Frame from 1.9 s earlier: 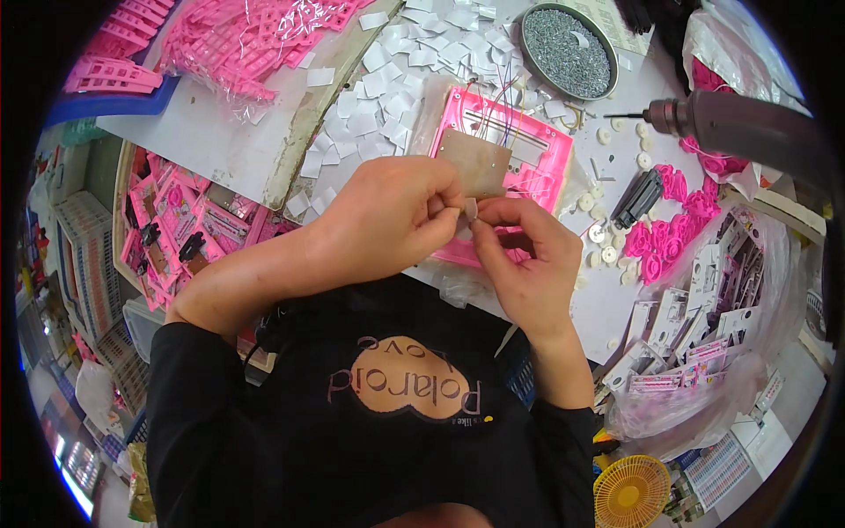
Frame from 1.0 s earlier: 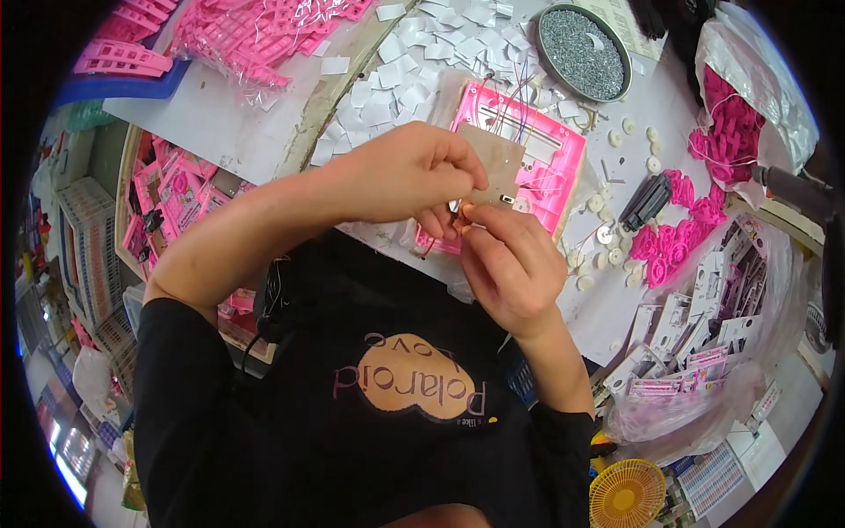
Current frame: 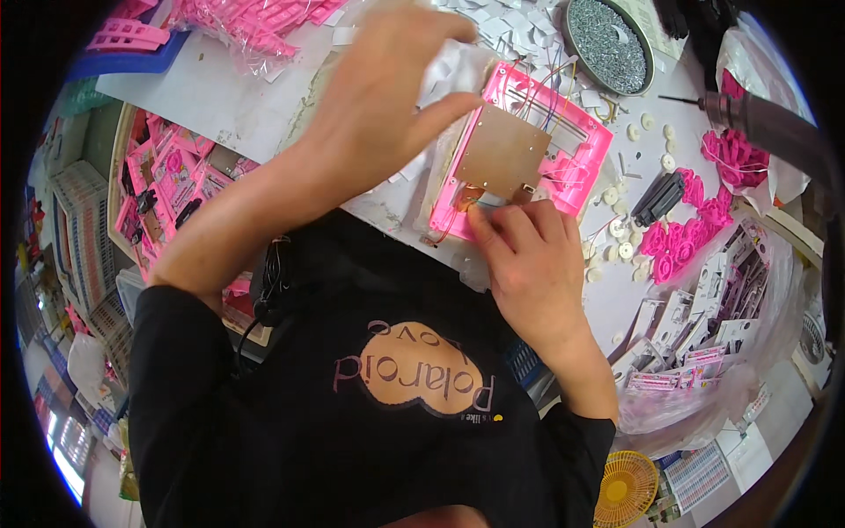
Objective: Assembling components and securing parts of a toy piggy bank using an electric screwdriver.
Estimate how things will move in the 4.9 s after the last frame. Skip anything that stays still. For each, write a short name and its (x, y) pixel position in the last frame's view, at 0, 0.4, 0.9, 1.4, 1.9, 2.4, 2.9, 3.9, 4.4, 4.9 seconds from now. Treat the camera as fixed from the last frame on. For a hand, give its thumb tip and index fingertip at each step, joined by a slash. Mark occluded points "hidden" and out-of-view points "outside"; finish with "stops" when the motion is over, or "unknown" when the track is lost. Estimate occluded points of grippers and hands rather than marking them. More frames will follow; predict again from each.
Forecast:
left hand: (467, 129)/(462, 83) (424, 232)/(422, 211) (452, 129)/(485, 120) (482, 213)/(530, 157) (493, 232)/(520, 211) (465, 251)/(493, 245) (479, 261)/(530, 252) (520, 93)/(519, 82) (530, 117)/(531, 106) (527, 114)/(522, 107)
right hand: (494, 249)/(481, 211) (489, 239)/(481, 200) (469, 249)/(468, 192) (527, 250)/(533, 222) (552, 248)/(552, 233) (536, 263)/(535, 246) (540, 281)/(541, 244) (541, 167)/(538, 136) (563, 117)/(564, 101) (562, 154)/(562, 147)

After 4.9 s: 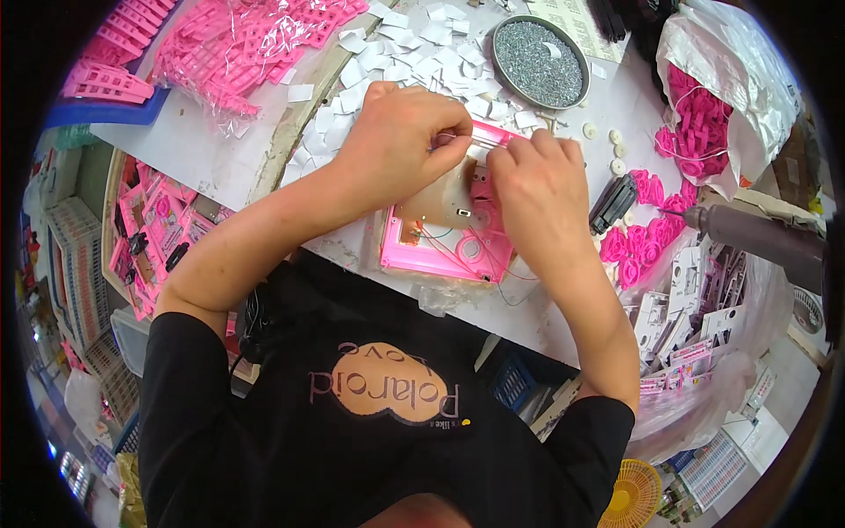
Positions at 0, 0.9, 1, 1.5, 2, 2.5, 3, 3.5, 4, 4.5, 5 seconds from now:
black plastic feeder mechanism: (613, 203) (613, 203) (613, 203) (613, 203) (613, 203) (613, 203) (613, 203) (612, 204) (562, 225) (478, 185) (468, 193)
left hand: (461, 145)/(456, 140) (469, 150)/(465, 143) (467, 148)/(461, 142) (463, 150)/(461, 144) (468, 73)/(453, 62) (457, 148)/(463, 125) (453, 160)/(441, 146) (432, 181)/(435, 171) (422, 172)/(425, 162) (422, 173)/(424, 163) (445, 168)/(442, 154)
right hand: (500, 177)/(499, 171) (501, 193)/(503, 180) (499, 176)/(502, 165) (499, 210)/(490, 187) (491, 219)/(482, 173) (485, 164)/(489, 146) (481, 184)/(468, 148) (628, 228)/(616, 183) (568, 219)/(567, 191) (504, 221)/(510, 161) (496, 215)/(496, 164)

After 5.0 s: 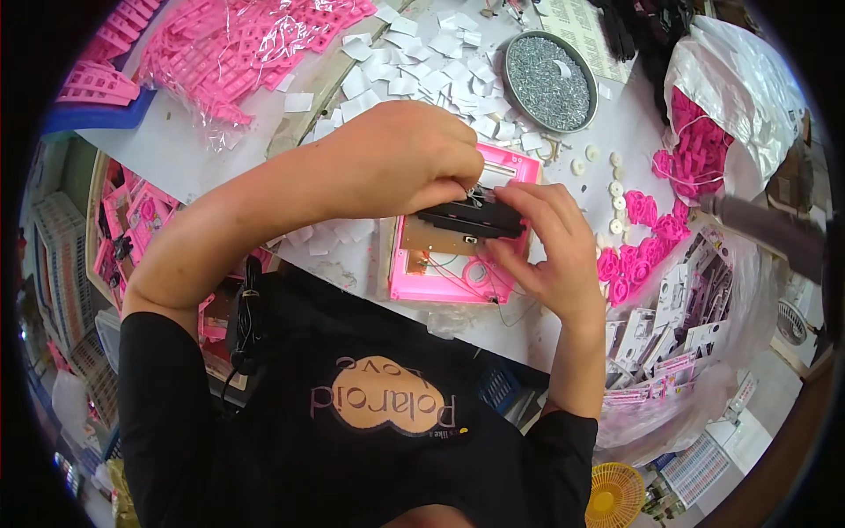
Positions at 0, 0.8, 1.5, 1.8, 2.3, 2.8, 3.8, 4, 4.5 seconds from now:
dark grey electric screwdriver: (776, 230) (776, 230) (776, 230) (776, 230) (746, 231) (717, 306) (688, 323) (687, 324) (656, 288)
left hand: (451, 193)/(450, 178) (450, 199)/(444, 186) (454, 195)/(443, 184) (522, 90)/(510, 88) (549, 98)/(546, 92) (505, 211)/(515, 202) (452, 197)/(451, 183) (462, 202)/(464, 168) (423, 242)/(454, 194)
right hand: (499, 241)/(504, 192) (494, 246)/(476, 207) (489, 255)/(476, 203) (769, 326)/(793, 306) (732, 207)/(738, 169) (721, 291)/(747, 250) (674, 348)/(707, 287) (677, 353)/(711, 293) (607, 285)/(644, 217)

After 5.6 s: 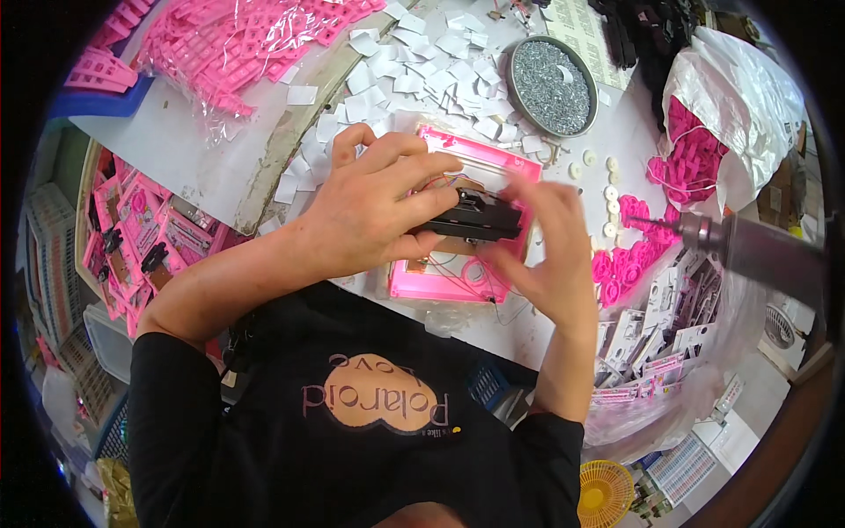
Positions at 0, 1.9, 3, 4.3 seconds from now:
black plastic feeder mechanism: (470, 215) (517, 183) (486, 176) (480, 168)
dark grey electric screwdriver: (766, 251) (734, 173) (781, 256) (781, 256)
left hand: (428, 233)/(451, 200) (545, 79)/(536, 77) (429, 262)/(423, 252) (416, 265)/(407, 252)
right hand: (489, 255)/(517, 169) (745, 178)/(725, 81) (503, 210)/(510, 169) (504, 189)/(501, 149)

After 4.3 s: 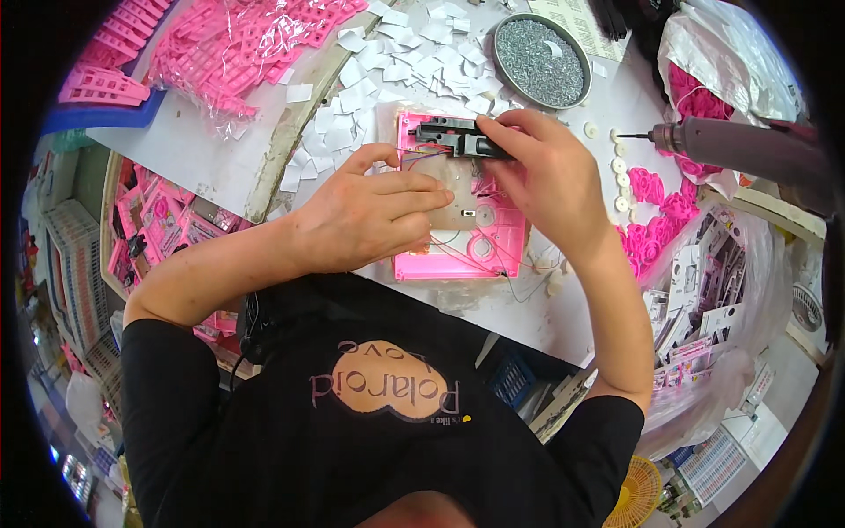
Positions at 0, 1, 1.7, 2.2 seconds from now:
black plastic feeder mechanism: (462, 139) (500, 162) stops
dark grey electric screwdriver: (750, 145) (747, 165) (705, 248) (678, 177)
left hand: (417, 243)/(405, 229) (498, 149)/(501, 142) (487, 188)/(488, 174) (468, 175)/(478, 164)
right hand: (497, 162)/(486, 122) (746, 143)/(736, 91) (706, 237)/(693, 185) (577, 120)/(590, 125)

